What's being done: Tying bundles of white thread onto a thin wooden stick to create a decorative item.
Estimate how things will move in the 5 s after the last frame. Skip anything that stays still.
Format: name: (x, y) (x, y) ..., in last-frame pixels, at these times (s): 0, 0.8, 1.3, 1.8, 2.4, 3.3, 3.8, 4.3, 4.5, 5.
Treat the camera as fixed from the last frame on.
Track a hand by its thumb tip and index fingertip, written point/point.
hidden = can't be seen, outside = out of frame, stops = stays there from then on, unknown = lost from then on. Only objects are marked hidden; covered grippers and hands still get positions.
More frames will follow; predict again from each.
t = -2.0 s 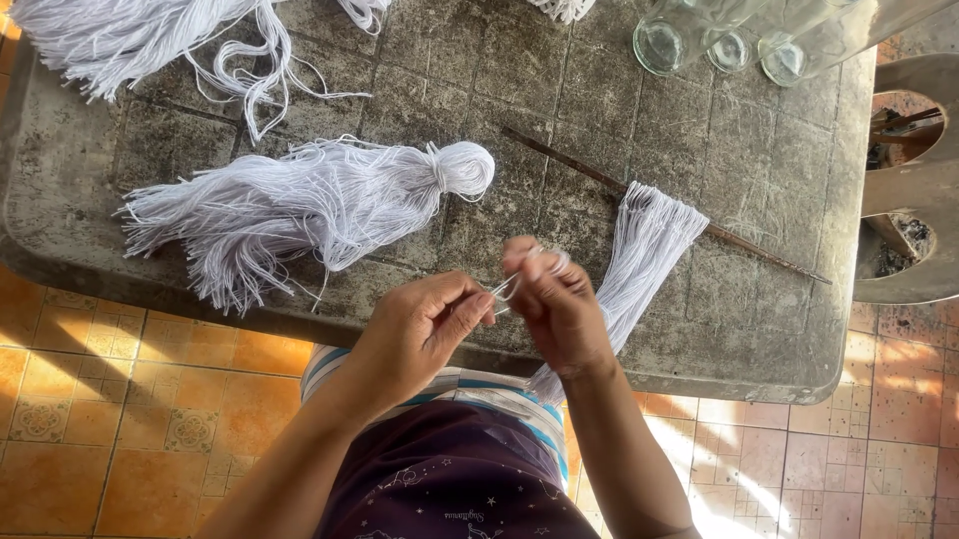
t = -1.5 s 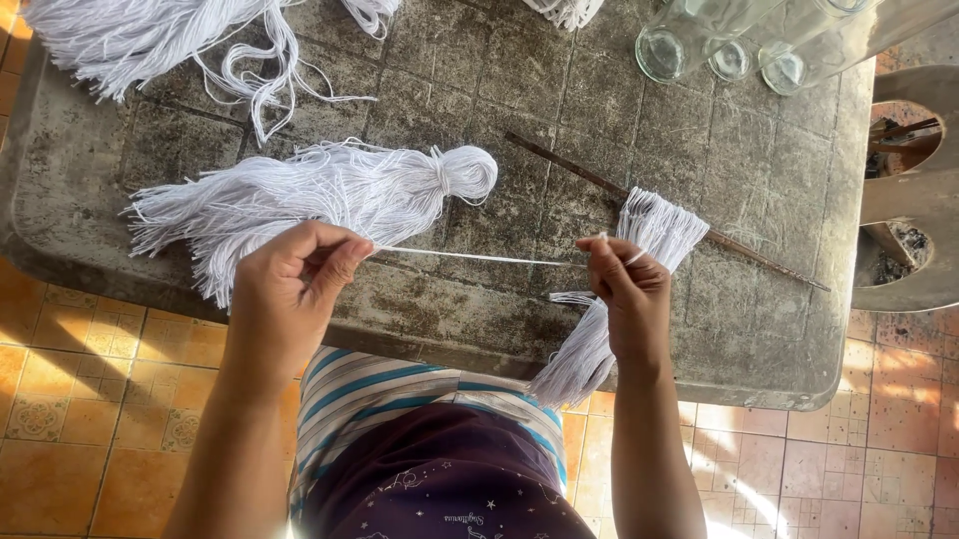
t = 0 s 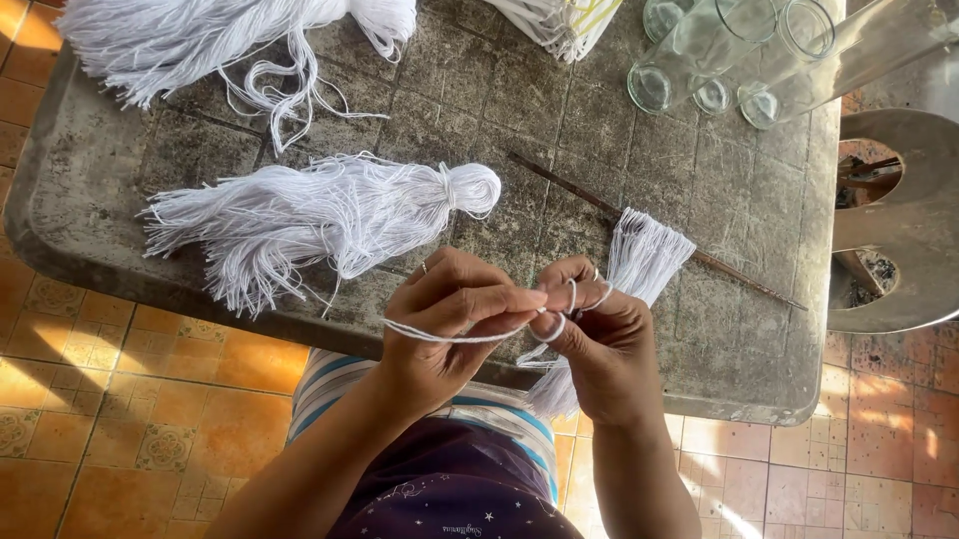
bunch of loose white thread strands: (539, 326) (544, 305) (543, 291) (530, 291) (524, 290) (535, 291) (576, 292) (559, 277) (538, 309) (706, 428)
left hand: (522, 311)/(534, 290) (535, 284)/(543, 276) (529, 284)/(531, 279) (497, 255)/(501, 263) (490, 252)/(493, 261) (547, 312)/(566, 290) (440, 328)/(430, 340) (453, 195)/(453, 195) (450, 193)/(453, 192) (466, 211)/(479, 206)
right hand: (541, 321)/(548, 308) (550, 306)/(551, 300) (551, 277)/(542, 285) (542, 284)/(527, 283) (524, 293)/(518, 288) (585, 273)/(554, 224) (595, 197)/(588, 194) (478, 219)/(482, 211) (488, 223)/(494, 225) (568, 366)/(572, 372)

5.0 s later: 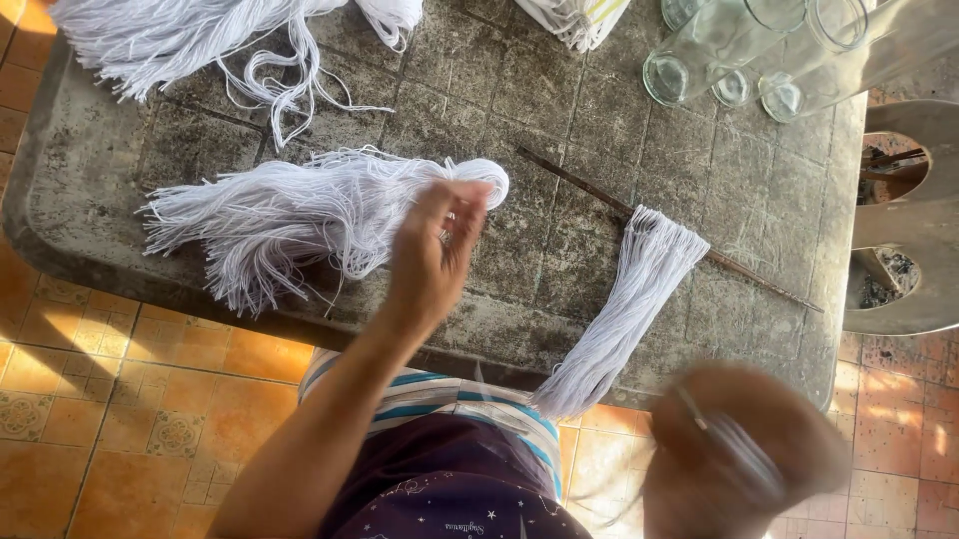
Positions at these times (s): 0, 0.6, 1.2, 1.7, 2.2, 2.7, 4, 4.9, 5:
bunch of loose white thread strands: (727, 442) (550, 285) (525, 287) (535, 300) (547, 287) (550, 299) (532, 286) (564, 318) (564, 315)
left hand: (476, 205)/(489, 200) (514, 279)/(528, 274) (504, 286)/(528, 301) (510, 270)/(528, 296) (542, 311)/(526, 325) (536, 312)/(527, 317) (481, 287)/(480, 289) (511, 281)/(509, 283) (525, 286)/(519, 287)
right hand: (581, 372)/(585, 377) (531, 320)/(539, 252) (501, 290)/(500, 316) (501, 323)/(503, 327) (541, 279)/(521, 287) (530, 296)/(525, 274) (522, 297)/(537, 262) (609, 253)/(586, 229) (547, 298)/(534, 247)

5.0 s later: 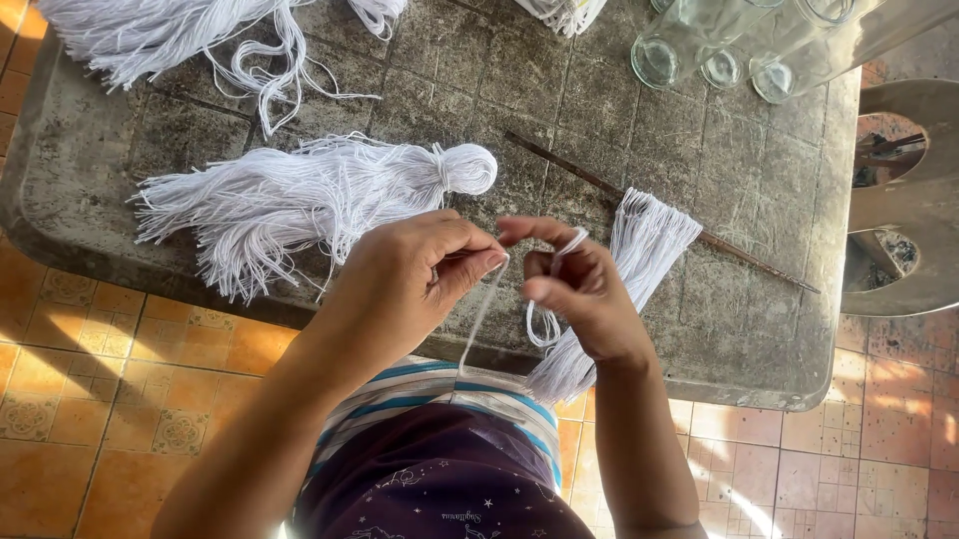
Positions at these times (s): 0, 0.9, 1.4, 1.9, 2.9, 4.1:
bunch of loose white thread strands: (542, 292) (528, 292) (529, 290) (539, 282) (529, 266) (525, 270)
left hand: (500, 261)/(494, 263) (513, 277)/(515, 263) (512, 264)/(522, 233) (530, 311)/(523, 296) (503, 246)/(503, 254) (473, 230)/(484, 244)
right hand: (528, 277)/(513, 226) (521, 279)/(519, 271) (512, 265)/(519, 248) (530, 235)/(530, 236) (537, 255)/(516, 259) (510, 258)/(508, 257)

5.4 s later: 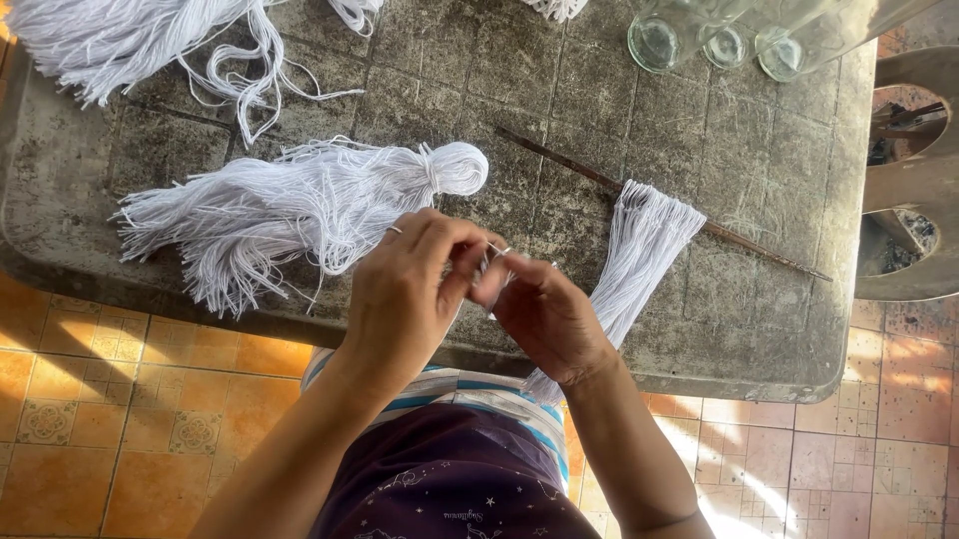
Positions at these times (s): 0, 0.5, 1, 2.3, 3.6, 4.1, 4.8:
bunch of loose white thread strands: (493, 264) (519, 264) (548, 289) (616, 301) (549, 281) stops
left hand: (474, 247)/(468, 242) (502, 273)/(503, 266) (460, 378)/(430, 396) (457, 211)/(498, 182) (491, 270)/(504, 280) (494, 300)/(492, 308) (502, 298)/(508, 269)
right hand: (513, 267)/(491, 293) (593, 215)/(492, 206) (627, 195)/(585, 189) (556, 330)/(566, 323) (486, 303)/(484, 303) (504, 284)/(490, 275) (506, 290)/(501, 290)

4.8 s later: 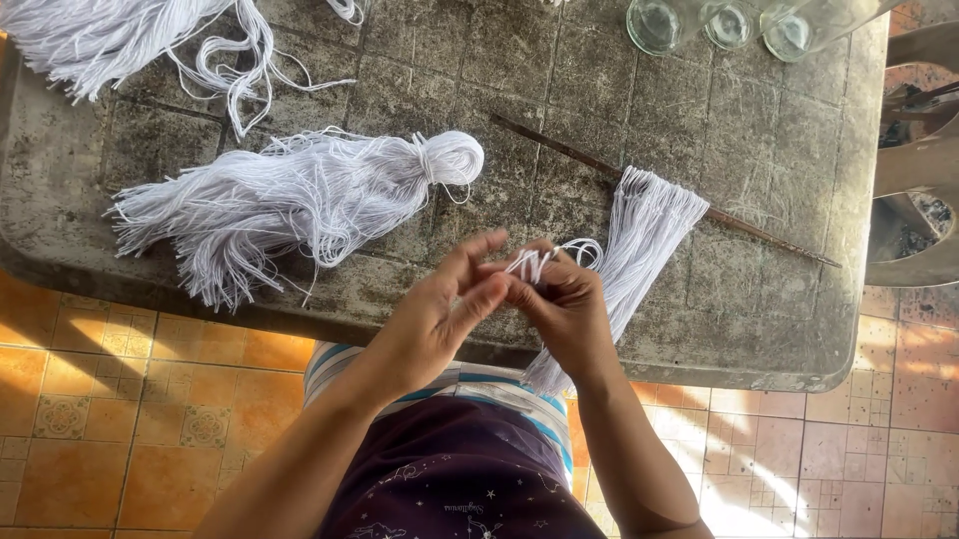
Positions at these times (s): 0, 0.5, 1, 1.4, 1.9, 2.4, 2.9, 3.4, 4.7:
bunch of loose white thread strands: (536, 264) (560, 259) (537, 281) (548, 275) (543, 271) (546, 242) (507, 253) (529, 310) (535, 268)
left hand: (494, 283)/(502, 255) (364, 241)/(359, 243) (498, 262)/(500, 257) (511, 265)/(511, 258) (447, 233)/(458, 222) (459, 250)/(470, 234) (455, 315)/(468, 311) (489, 308)/(502, 292) (512, 260)/(509, 264)
right hand: (500, 277)/(496, 277) (654, 220)/(627, 221) (516, 277)/(508, 270) (510, 282)/(504, 277) (533, 262)/(525, 257) (534, 259)/(570, 213) (482, 265)/(485, 250) (528, 314)/(527, 308) (533, 268)/(535, 264)

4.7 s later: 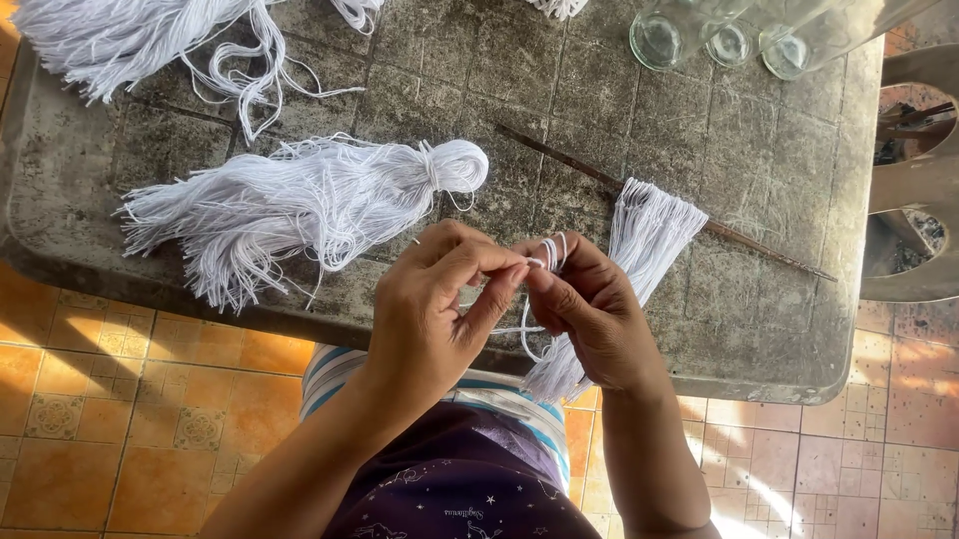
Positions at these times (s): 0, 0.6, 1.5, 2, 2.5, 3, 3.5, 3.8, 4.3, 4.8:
bunch of loose white thread strands: (539, 277) (527, 275) (537, 300) (507, 302) (530, 300) (527, 291) (590, 249) (665, 279) (561, 268) (526, 243)
left hand: (517, 268)/(514, 272) (474, 238)/(487, 256) (506, 267)/(498, 278) (500, 255)/(518, 241) (461, 339)/(443, 361) (418, 186)/(423, 183) (488, 255)/(541, 210) (406, 240)/(435, 232) (426, 254)/(451, 254) (404, 253)/(400, 246)
right hand: (537, 276)/(539, 273) (528, 265)/(521, 275) (552, 259)/(514, 251) (516, 271)/(497, 287) (579, 173)/(568, 165) (505, 207)/(506, 206) (531, 287)/(536, 284) (655, 230)/(662, 224) (567, 245)/(557, 249) (476, 273)/(486, 251)

